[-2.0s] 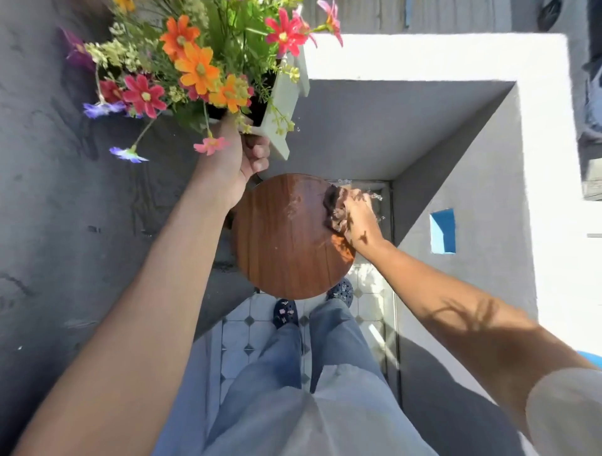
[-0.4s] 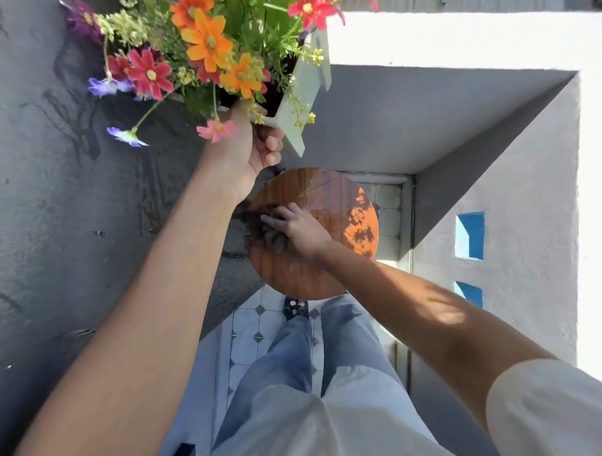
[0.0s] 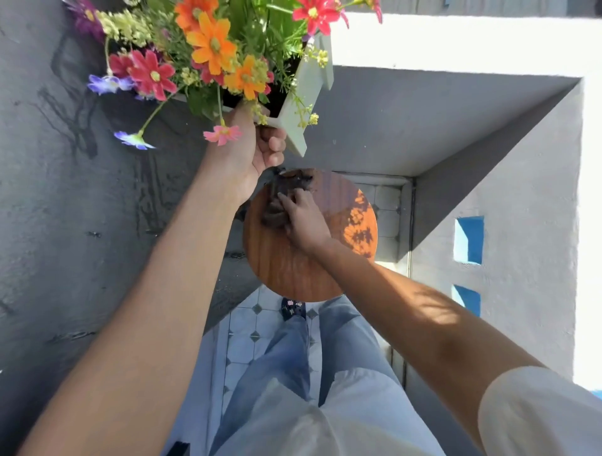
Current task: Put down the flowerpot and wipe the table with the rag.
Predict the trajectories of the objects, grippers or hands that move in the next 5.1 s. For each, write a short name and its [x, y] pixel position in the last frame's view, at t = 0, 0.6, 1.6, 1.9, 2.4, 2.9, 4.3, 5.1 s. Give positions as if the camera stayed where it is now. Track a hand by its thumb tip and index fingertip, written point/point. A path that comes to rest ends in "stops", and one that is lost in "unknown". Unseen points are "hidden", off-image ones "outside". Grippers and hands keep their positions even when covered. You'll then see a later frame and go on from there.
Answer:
white flowerpot with colorful flowers: [237, 55] [240, 55] [249, 81] [251, 88] [248, 82] [243, 72] [236, 74] [261, 126]
brown rag: [284, 198] [298, 216] [341, 201] [270, 254] [355, 229] [365, 223] [270, 211] [300, 294]
left hand: [258, 120]/[265, 119] [261, 122]/[269, 118] [267, 132]/[282, 137] [265, 141]/[277, 145] [268, 136]/[277, 138] [262, 131]/[272, 133] [264, 122]/[269, 126] [273, 168]/[283, 175]
right hand: [291, 222]/[285, 197] [311, 205]/[319, 188] [336, 208]/[344, 207] [279, 269]/[272, 252] [361, 241]/[362, 230] [375, 232]/[367, 215] [277, 227]/[265, 209] [311, 310]/[297, 298]

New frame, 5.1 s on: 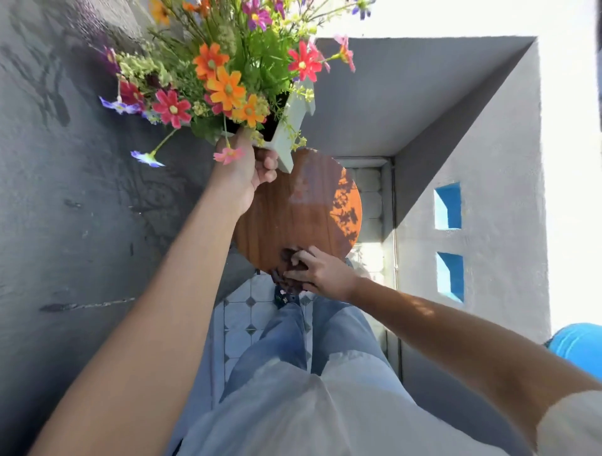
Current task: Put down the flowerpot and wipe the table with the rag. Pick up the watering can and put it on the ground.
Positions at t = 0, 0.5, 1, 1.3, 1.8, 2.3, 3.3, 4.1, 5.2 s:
white flowerpot with colorful flowers: [235, 85] [235, 107] [255, 154] [277, 174] [284, 187] [263, 180] [263, 180] [263, 180] hidden
brown rag: [291, 272] [332, 179] [343, 259] [370, 270] [428, 334] outside outside [407, 283] [368, 248]
blue watering can: [578, 350] [578, 350] [578, 350] [578, 350] [578, 350] [578, 350] [549, 341] [364, 244] [366, 230]
left hand: [252, 139]/[262, 143] [254, 170]/[268, 176] [273, 218]/[285, 224] [308, 244]/[318, 257] [337, 267]/[351, 271] outside outside [370, 245]/[367, 255] [366, 242]/[367, 241]
right hand: [303, 286]/[288, 275] [321, 185]/[333, 169] [346, 270]/[338, 255] [373, 260]/[368, 265] [447, 320]/[424, 325] outside outside [396, 287]/[408, 276] [370, 261]/[369, 251]

